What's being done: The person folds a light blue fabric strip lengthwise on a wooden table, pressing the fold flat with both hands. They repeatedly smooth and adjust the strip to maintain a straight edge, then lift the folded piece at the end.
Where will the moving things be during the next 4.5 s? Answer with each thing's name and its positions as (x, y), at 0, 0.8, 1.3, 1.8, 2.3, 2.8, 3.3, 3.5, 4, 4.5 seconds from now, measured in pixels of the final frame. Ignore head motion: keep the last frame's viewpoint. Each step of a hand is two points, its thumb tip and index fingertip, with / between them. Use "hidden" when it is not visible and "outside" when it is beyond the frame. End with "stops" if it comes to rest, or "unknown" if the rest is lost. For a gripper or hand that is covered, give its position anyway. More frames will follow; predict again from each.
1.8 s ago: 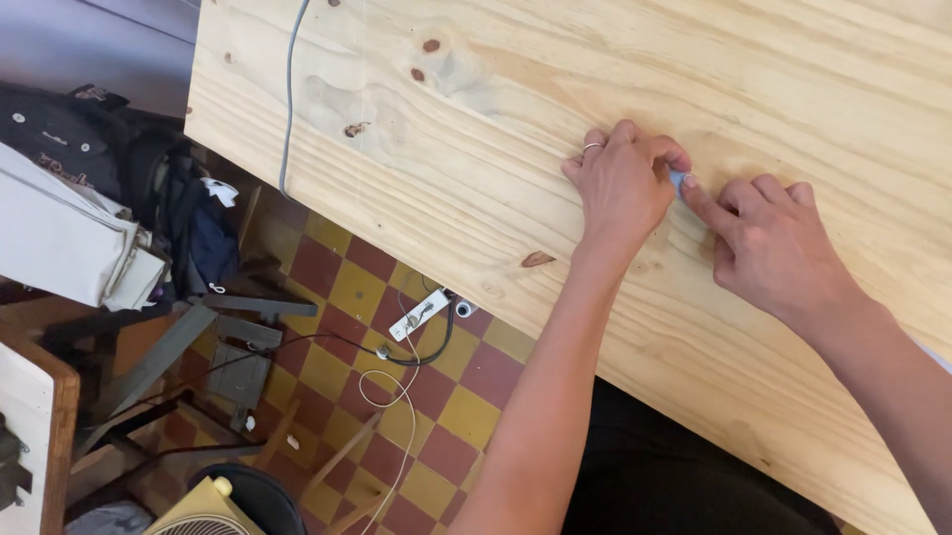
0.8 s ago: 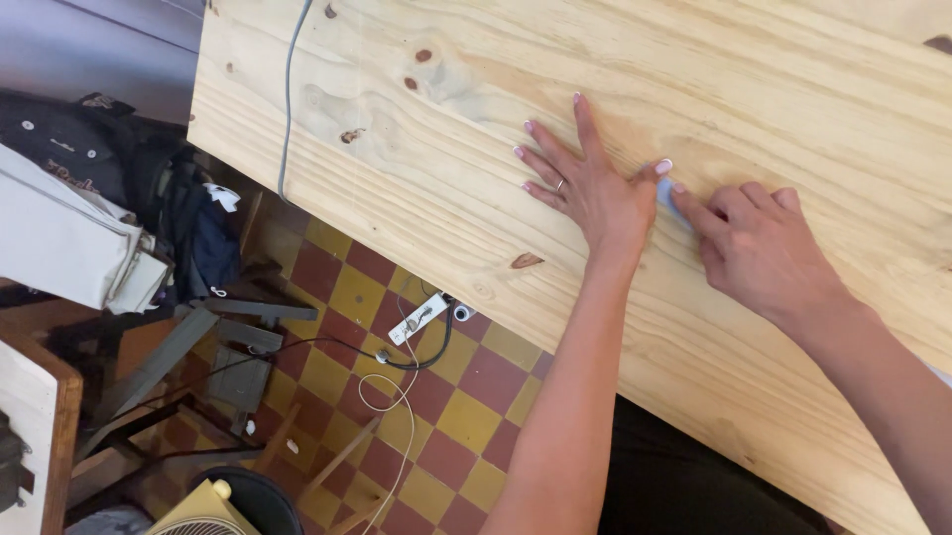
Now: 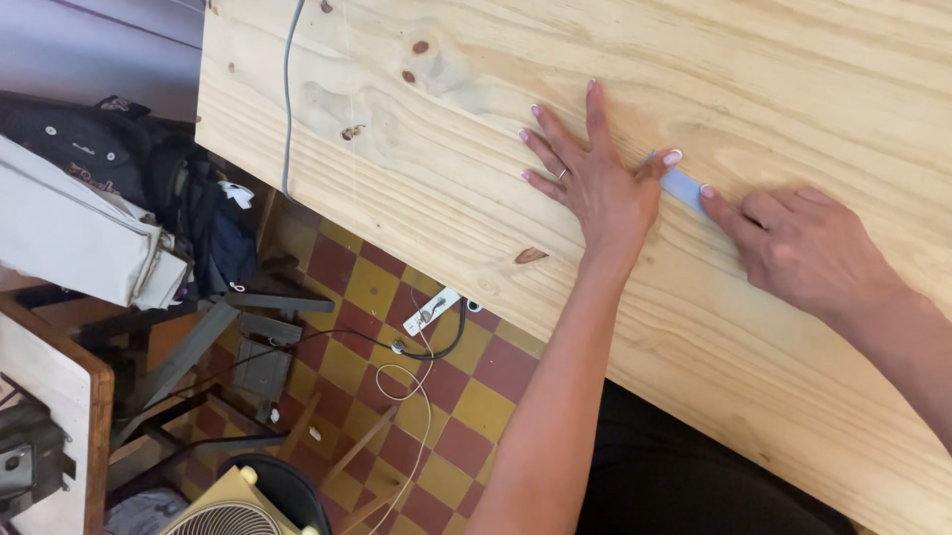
light blue fabric strip: (687, 190) (739, 220) (740, 221) (737, 223) (725, 217) (715, 208) (749, 226) (777, 242) (780, 249) (799, 261)
left hand: (677, 158)/(592, 86) (679, 154)/(672, 128) (723, 238)/(717, 176) (726, 245)/(719, 183) (733, 256)/(731, 193) (738, 258)/(716, 183) (763, 277)/(750, 201) (764, 277)/(759, 209) (758, 276)/(772, 217) (757, 272)/(765, 217)
right hand: (750, 224)/(708, 194) (783, 236)/(705, 181) (750, 227)/(753, 194) (773, 237)/(750, 212) (773, 240)/(739, 209) (773, 240)/(731, 200) (800, 251)/(759, 211) (796, 254)/(794, 212) (789, 254)/(788, 232) (808, 290)/(818, 240)

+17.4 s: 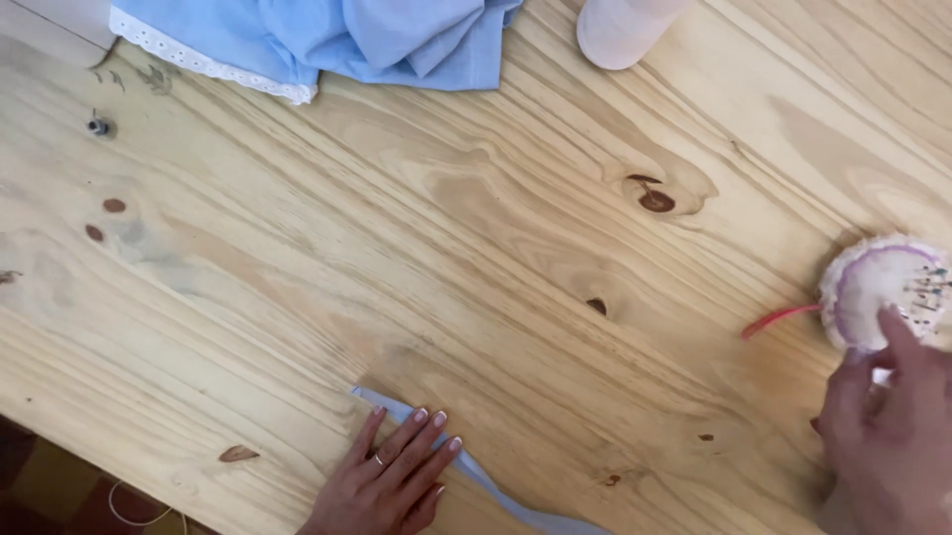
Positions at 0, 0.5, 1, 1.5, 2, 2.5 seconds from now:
light blue fabric strip: (479, 476) (495, 502) (490, 478) (479, 460) (465, 448) (506, 476)
left hand: (439, 484)/(457, 442) (439, 487)/(457, 447) (440, 477)/(457, 436) (441, 479)/(456, 433) (440, 482)/(457, 434) (445, 465)/(464, 434)
right hand: (854, 350)/(886, 307) (626, 505)/(626, 480) (513, 476)/(531, 446) (529, 465)/(496, 456) (544, 476)/(479, 436) (531, 477)/(520, 444)

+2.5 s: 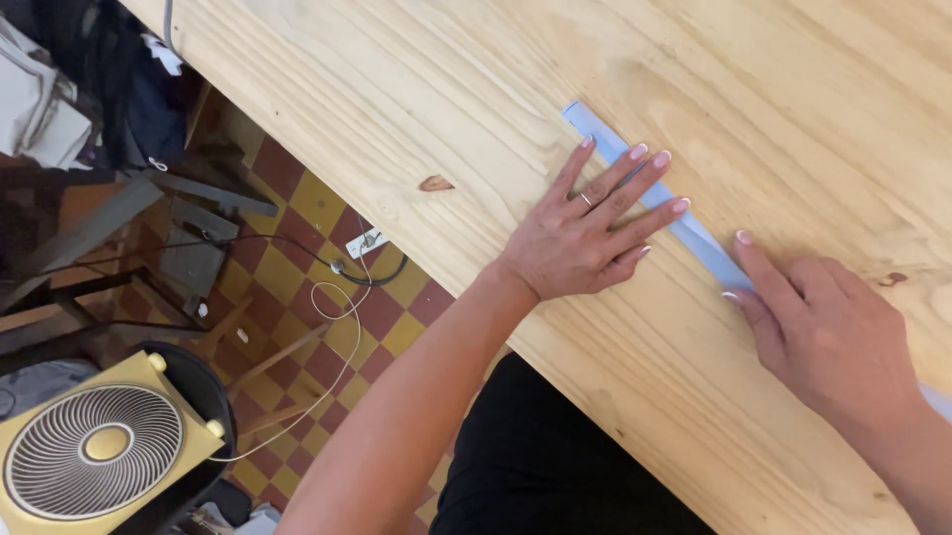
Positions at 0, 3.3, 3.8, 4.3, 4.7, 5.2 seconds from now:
light blue fabric strip: (721, 267) (751, 290) (754, 297) (712, 262) (701, 248) (723, 265)

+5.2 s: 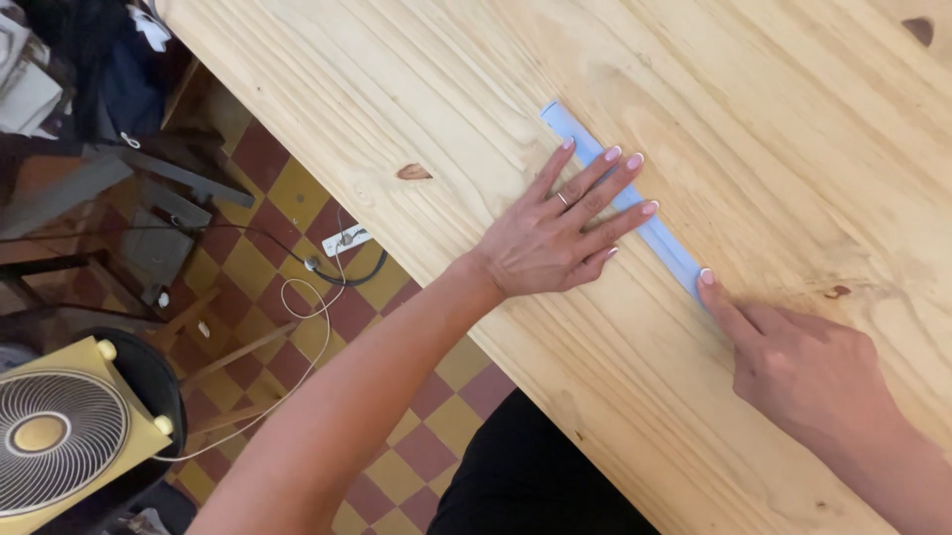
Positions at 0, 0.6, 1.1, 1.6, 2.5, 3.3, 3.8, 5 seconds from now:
light blue fabric strip: (686, 270) (718, 310) (699, 297) (735, 330) (706, 305) (743, 339) (727, 321) (770, 364)
left hand: (618, 243)/(656, 209) (694, 338)/(715, 270) (692, 336)/(714, 271) (693, 365)/(727, 295) (690, 376)/(731, 301) (709, 393)/(746, 310) (718, 379)/(764, 329) (749, 425)/(786, 355)
right hand: (766, 338)/(706, 280) (733, 321)/(745, 289) (763, 341)/(710, 294) (739, 359)/(761, 311) (798, 386)/(720, 308) (821, 386)/(773, 355) (824, 415)/(744, 327) (835, 421)/(788, 370)

